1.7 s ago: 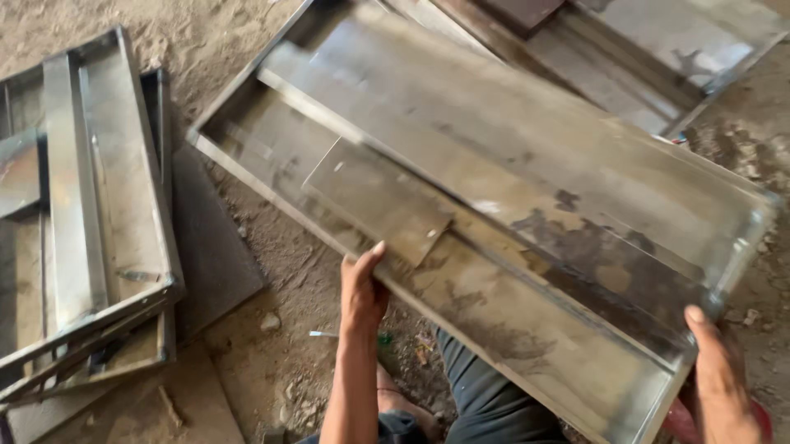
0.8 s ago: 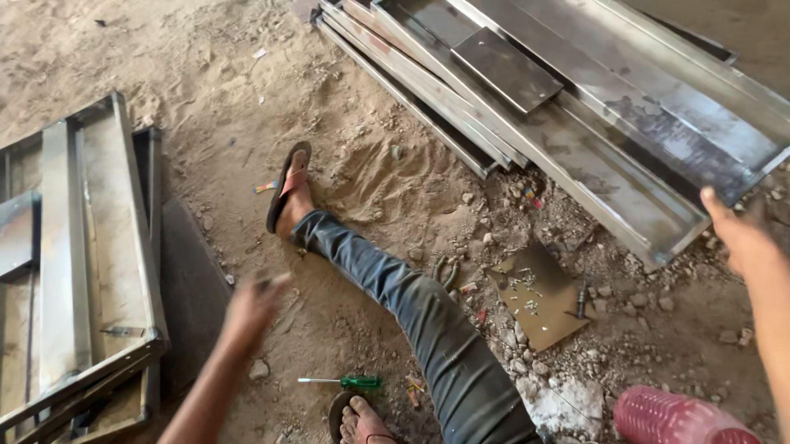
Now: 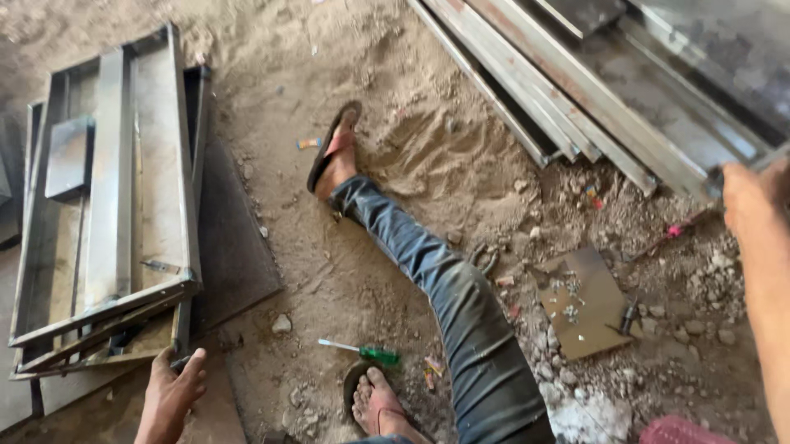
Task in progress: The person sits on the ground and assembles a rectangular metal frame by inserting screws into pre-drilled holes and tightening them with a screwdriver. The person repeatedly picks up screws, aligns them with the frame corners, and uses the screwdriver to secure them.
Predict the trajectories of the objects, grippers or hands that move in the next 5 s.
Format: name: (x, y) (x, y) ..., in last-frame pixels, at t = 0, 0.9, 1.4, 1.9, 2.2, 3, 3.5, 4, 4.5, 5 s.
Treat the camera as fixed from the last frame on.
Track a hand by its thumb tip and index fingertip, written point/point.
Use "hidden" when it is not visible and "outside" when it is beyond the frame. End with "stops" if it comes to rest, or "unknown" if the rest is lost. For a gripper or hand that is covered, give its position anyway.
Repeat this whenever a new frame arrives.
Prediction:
stained rectangular metal tray frame: (660, 74) (645, 122) hidden hidden hidden hidden hidden hidden hidden hidden
rectangular metal tray frame: (109, 185) (109, 185) (76, 258) (86, 261) (150, 268) (192, 321) stops
T-handle tap wrench: (628, 318) (628, 318) (628, 318) (628, 318) (628, 318) (628, 318) (628, 318) (621, 339) (563, 329) (349, 350)
small dark metal lock piece: (180, 363) (194, 359) (122, 300) hidden hidden (267, 278) (239, 306) (294, 341) (311, 332) (295, 342)
small flat metal latch strip: (160, 265) (160, 265) (160, 265) (160, 265) (160, 265) (298, 296) (306, 296) (315, 297) (327, 298) (317, 305)
left hand: (205, 348)/(178, 343) (219, 349)/(186, 335) (174, 306)/(129, 281) (179, 293)/(137, 307) (292, 307)/(266, 323) (272, 305)/(275, 290) (240, 314)/(245, 296) (286, 320)/(307, 320) (296, 294)/(326, 316) (272, 302)/(316, 320)
right hand: (718, 148)/(786, 130) (669, 149)/(716, 132) (275, 144)/(292, 122) (535, 219)/(535, 220) (628, 294)/(621, 293) (581, 364)/(579, 356) (586, 340)/(588, 332) (598, 332)/(616, 327) (525, 334)/(534, 353) (332, 359)/(322, 337)

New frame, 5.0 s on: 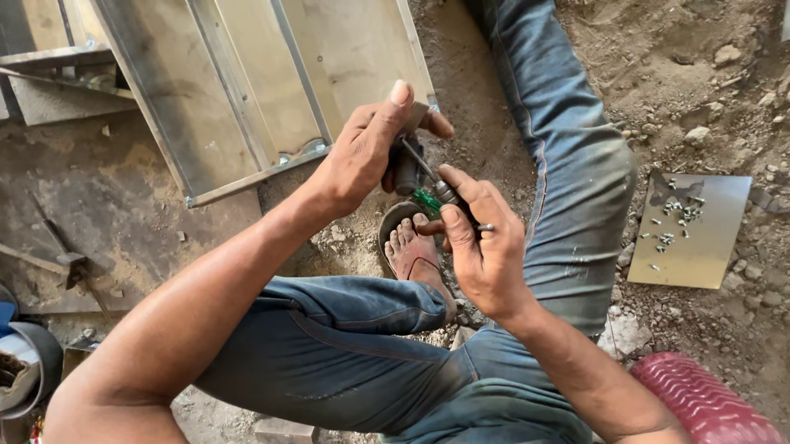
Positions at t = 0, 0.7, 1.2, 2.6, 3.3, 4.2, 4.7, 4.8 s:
T-handle tap wrench: (447, 194) (457, 220) (461, 212) (451, 207) (439, 150) (438, 155) (446, 227) (450, 222)
small dark metal lock piece: (405, 163) (412, 180) (417, 191) hidden (395, 162) (387, 156) hidden hidden
small flat metal latch strip: (415, 117) (465, 138) hidden hidden hidden hidden (445, 150) hidden
left hand: (397, 90)/(435, 143) (459, 151)/(435, 165) (437, 135)/(423, 168) (446, 152)/(424, 168) (398, 89)/(387, 122) (394, 85)/(383, 122) (442, 164)/(417, 169) (435, 138)/(418, 144)
right hand: (448, 205)/(443, 171) (475, 222)/(442, 225) (525, 175)/(445, 197) (455, 229)/(455, 186) (483, 178)/(486, 143) (460, 190)/(475, 136) (451, 247)/(423, 232) (452, 227)/(425, 210)

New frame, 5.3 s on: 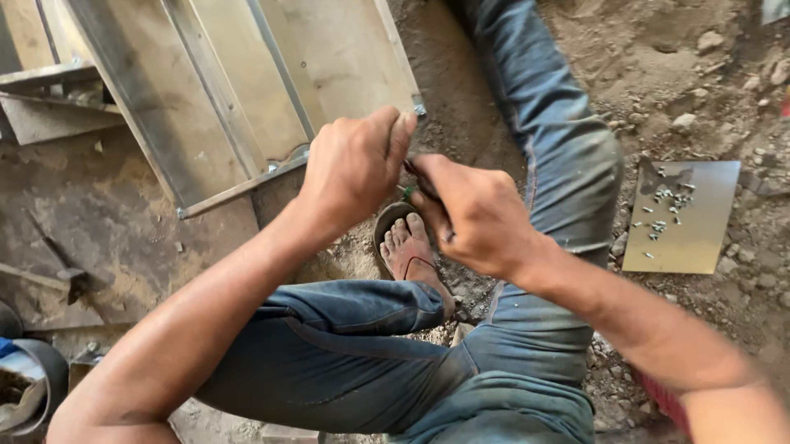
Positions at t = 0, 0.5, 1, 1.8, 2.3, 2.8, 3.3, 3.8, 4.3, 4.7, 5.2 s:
T-handle tap wrench: (420, 176) (443, 195) (437, 208) (428, 178) (433, 174) (426, 147) (412, 133) (413, 136) (417, 144) (422, 163) (425, 173)
left hand: (412, 119)/(388, 142) (409, 110)/(392, 122) (426, 160)/(406, 156) (403, 116)/(375, 127) (404, 116)/(377, 128) (383, 88)/(363, 111) (360, 71)/(345, 97) (367, 71)/(349, 101) (377, 78)/(354, 104) (388, 95)/(368, 114) (401, 113)/(374, 127)
right hand: (422, 201)/(419, 170) (444, 203)/(427, 198) (430, 217)/(408, 225) (466, 168)/(440, 210) (468, 164)/(434, 206) (463, 147)/(445, 165) (461, 133)/(450, 145) (455, 144)/(456, 136) (467, 155)/(454, 157) (459, 158)/(445, 179) (468, 160)/(439, 200)

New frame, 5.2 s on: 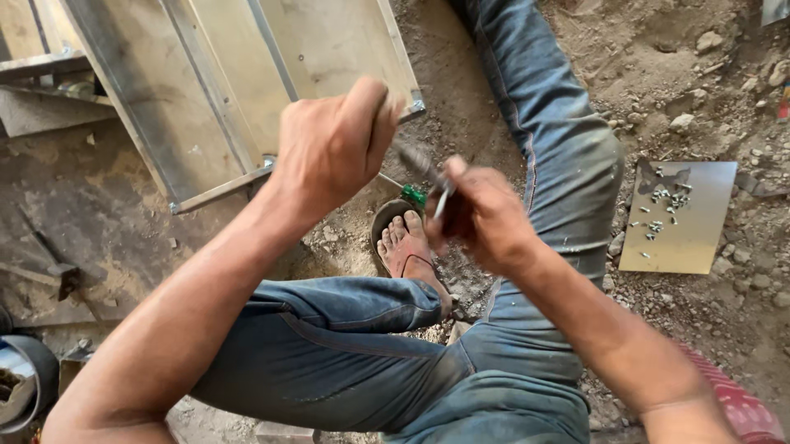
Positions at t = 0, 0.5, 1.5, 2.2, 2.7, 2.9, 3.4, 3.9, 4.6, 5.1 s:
T-handle tap wrench: (421, 165) (423, 178) (426, 185) (423, 153) (422, 162) (420, 151) (424, 152) (431, 160) (424, 169) (424, 139)
small dark metal lock piece: hidden hidden hidden hidden hidden hidden hidden (390, 146) (400, 175) (383, 145)
left hand: (397, 102)/(370, 116) (403, 115)/(379, 124) (416, 127)/(385, 131) (394, 86)/(373, 110) (396, 97)/(374, 115) (393, 84)/(370, 115) (393, 86)/(375, 109) (375, 82)/(404, 117) (426, 101)/(410, 131) (379, 80)/(382, 127)
right hand: (465, 152)/(436, 193) (457, 160)/(429, 199) (463, 148)/(437, 186) (465, 177)/(467, 154) (467, 153)/(439, 173) (448, 180)/(453, 162) (465, 161)/(455, 161) (484, 144)/(452, 177) (422, 188)/(416, 152) (470, 127)/(468, 103)

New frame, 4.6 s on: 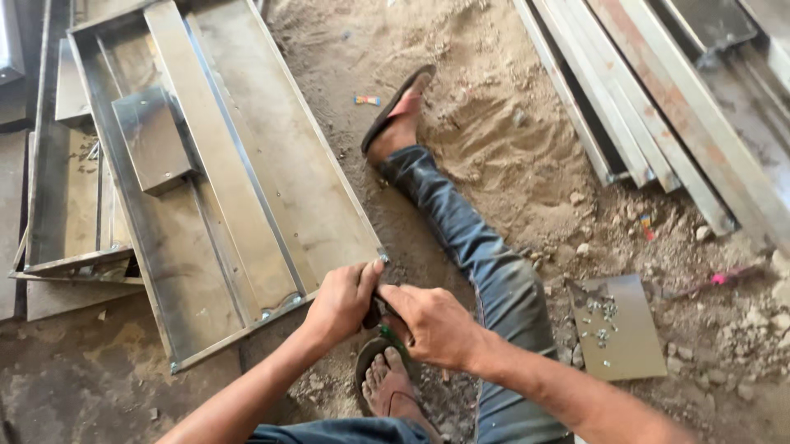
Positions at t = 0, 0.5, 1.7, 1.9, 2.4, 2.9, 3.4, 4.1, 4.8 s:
T-handle tap wrench: (389, 306) (385, 284) (410, 287) (389, 279) (397, 298) (389, 300) (392, 312) (387, 300) (399, 329)
small dark metal lock piece: (372, 313) (357, 292) (361, 288) (362, 287) (362, 295) (359, 299) (361, 307) stops
left hand: (383, 257)/(376, 279) (350, 247)/(355, 279) (372, 253)/(364, 263) (362, 238)/(359, 259) (352, 253)/(372, 271) (355, 251)/(373, 271) (367, 262)/(366, 277) (354, 257)/(364, 291) (382, 282)/(380, 289)
right hand: (390, 322)/(382, 294) (416, 271)/(413, 255) (428, 275)/(415, 309) (421, 297)/(427, 286) (431, 282)/(415, 306) (415, 295)/(405, 291) (419, 301)/(405, 327) (395, 324)/(404, 293) (393, 319)/(376, 334)

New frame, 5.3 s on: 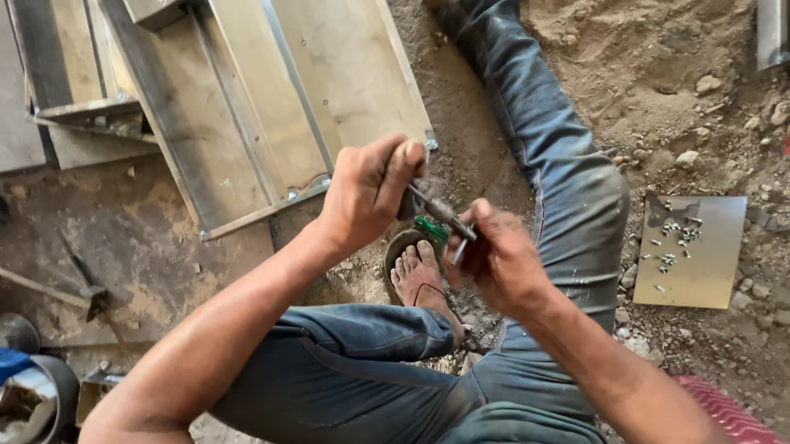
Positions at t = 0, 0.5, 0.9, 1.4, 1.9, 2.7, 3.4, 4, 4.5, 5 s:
T-handle tap wrench: (444, 215) (440, 201) (440, 202) (437, 210) (442, 217) (432, 190) (444, 178) (454, 165) stops
small dark metal lock piece: (406, 205) (403, 196) (403, 196) (404, 202) (412, 210) (400, 200) (409, 183) (427, 180) (432, 181) (417, 183)
left hand: (413, 142)/(409, 170) (410, 137)/(408, 173) (412, 134)/(407, 171) (413, 142)/(414, 179) (430, 160)/(414, 181) (403, 137)/(402, 181) (406, 129)/(407, 172) (420, 127)/(425, 167) (426, 135)/(428, 172) (416, 134)/(418, 166)
right hand: (470, 207)/(444, 222) (461, 226)/(469, 208) (474, 210)/(470, 206) (469, 217)/(443, 242) (479, 202)/(453, 235) (460, 203)/(464, 161) (472, 196)/(473, 158) (485, 160)/(475, 153) (472, 173)/(469, 163) (487, 175)/(490, 158)

